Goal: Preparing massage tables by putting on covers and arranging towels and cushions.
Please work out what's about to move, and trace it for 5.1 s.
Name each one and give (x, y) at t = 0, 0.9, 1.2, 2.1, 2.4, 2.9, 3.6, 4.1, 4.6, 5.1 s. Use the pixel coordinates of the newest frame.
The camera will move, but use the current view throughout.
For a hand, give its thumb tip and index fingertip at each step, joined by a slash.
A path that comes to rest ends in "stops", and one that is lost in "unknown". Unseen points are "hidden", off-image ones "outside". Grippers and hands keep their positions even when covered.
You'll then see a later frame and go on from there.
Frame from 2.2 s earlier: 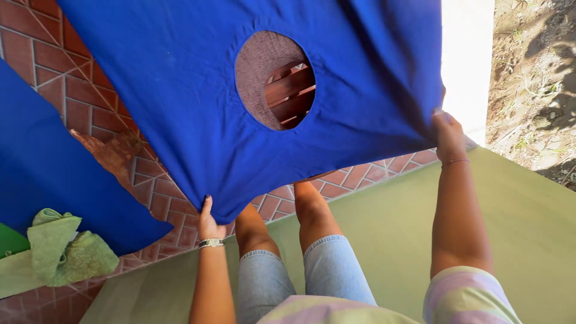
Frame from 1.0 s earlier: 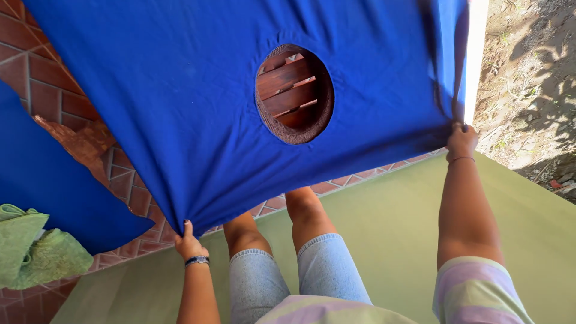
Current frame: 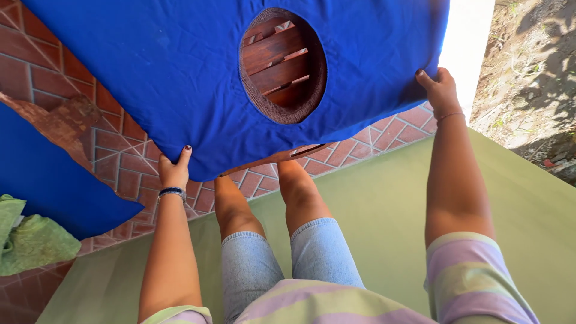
blue table cover with face hole: (261, 40) outside outside outside outside outside outside outside stops
left hand: (188, 147)/(177, 148) (194, 178)/(183, 184) (199, 176)/(189, 180) (165, 163)/(164, 166) (141, 136)/(145, 132) (142, 133)/(142, 133) (212, 173)/(178, 156) (197, 227)/(174, 207) (14, 305)/outside outside
right hand: (418, 72)/(424, 72) (397, 117)/(402, 116) (404, 112)/(417, 108) (380, 75)/(414, 59) (432, 14)/(427, 23) outside (370, 127)/(407, 118) (309, 181)/(338, 162) (129, 238)/(138, 206) (170, 173)/(202, 157)

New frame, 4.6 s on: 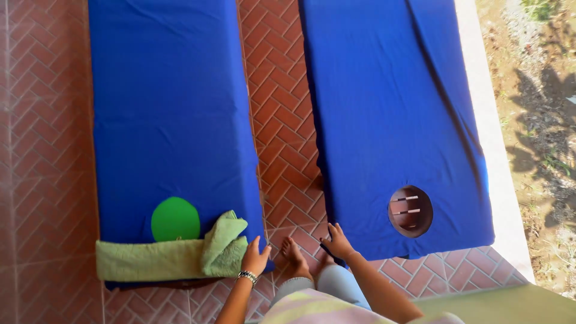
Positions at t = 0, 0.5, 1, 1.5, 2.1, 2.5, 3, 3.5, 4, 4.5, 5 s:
blue table cover with face hole: (392, 90) (392, 90) (392, 90) (392, 90) (392, 90) (392, 90) (392, 90) (392, 90) (392, 90) (392, 90) outside
left hand: (272, 243)/(259, 232) (278, 164)/(271, 153) (254, 40)/(246, 37) outside outside outside outside outside outside outside outside
right hand: (323, 236)/(332, 219) (356, 203)/(369, 202) (326, 49)/(335, 47) (320, 17)/(330, 24) outside outside outside outside outside outside outside

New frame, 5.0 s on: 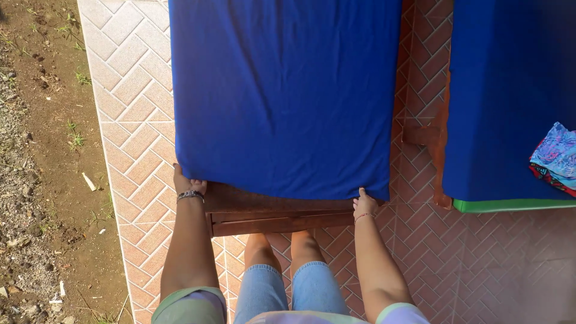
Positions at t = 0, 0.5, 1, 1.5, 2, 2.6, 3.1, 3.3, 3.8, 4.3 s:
blue table cover with face hole: (284, 76) (270, 80) (283, 88) (286, 89) (285, 95) (285, 98) (286, 95) (283, 91) (280, 70) (280, 70)
left hand: (174, 163)/(190, 160) (153, 198)/(162, 202) (178, 197)/(184, 203) (178, 195)/(184, 197) (179, 194)/(185, 196) (178, 201)/(183, 204) (174, 198)/(174, 201) (175, 190)/(165, 199) (256, 154)/(241, 137) (264, 179)/(250, 160)
right hand: (362, 186)/(360, 193) (370, 193)/(370, 194) (397, 188)/(387, 187) (402, 185)/(397, 185) (403, 197)/(399, 196) (398, 199)/(395, 198) (402, 200)/(396, 198) (398, 201)/(394, 200) (341, 158)/(361, 147) (333, 187)/(348, 173)

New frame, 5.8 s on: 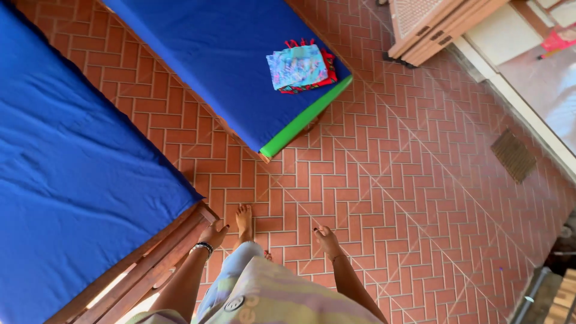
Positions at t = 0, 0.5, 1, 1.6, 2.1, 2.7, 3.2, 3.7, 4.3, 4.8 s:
left hand: (232, 226)/(223, 218) (250, 160)/(242, 158) (336, 123)/(323, 123) (349, 61)/(341, 65) outside outside outside outside outside outside
right hand: (315, 229)/(319, 226) (326, 187)/(334, 184) (384, 186)/(389, 189) (407, 82)/(407, 76) (439, 39)/(435, 40) outside outside outside outside outside

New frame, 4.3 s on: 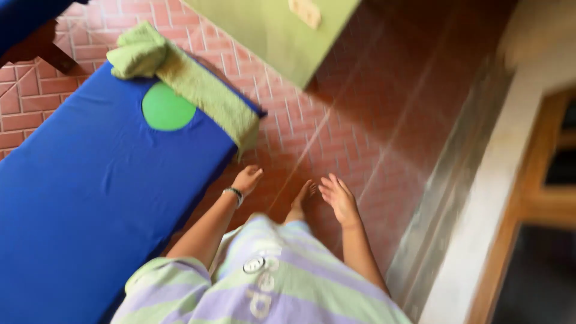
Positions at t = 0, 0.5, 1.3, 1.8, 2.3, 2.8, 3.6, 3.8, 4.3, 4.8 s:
green folded towel: (184, 79) (184, 79) (184, 79) (193, 76) (185, 54) (209, 40) outside outside outside outside
left hand: (263, 173)/(258, 170) (251, 141)/(248, 148) (238, 127)/(232, 140) (247, 126)/(238, 136) (241, 104)/(243, 111) (235, 46)/(234, 51) outside outside outside outside
right hand: (336, 183)/(330, 177) (308, 60)/(303, 64) (252, 63)/(251, 69) (262, 64)/(262, 69) (258, 74)/(258, 79) (204, 35)/(202, 50) outside outside outside outside

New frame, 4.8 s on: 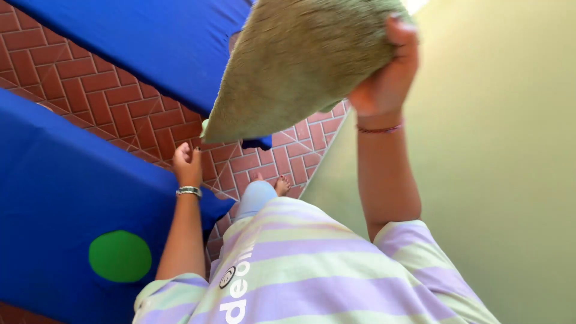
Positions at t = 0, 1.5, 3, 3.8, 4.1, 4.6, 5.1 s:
green folded towel: (301, 59) outside (277, 55) (276, 55) (279, 67) (261, 53) (264, 65)
left hand: (198, 151)/(192, 146) (133, 126)/(121, 119) (228, 64)/(219, 67) (232, 26)/(221, 28) (230, 41)/(208, 42) (230, 91)/(215, 95) (225, 101)/(225, 103)
right hand: (392, 28)/(373, 12) outside outside outside (284, 20)/(281, 10) (262, 20)/(257, 2) (252, 97)/(253, 100)

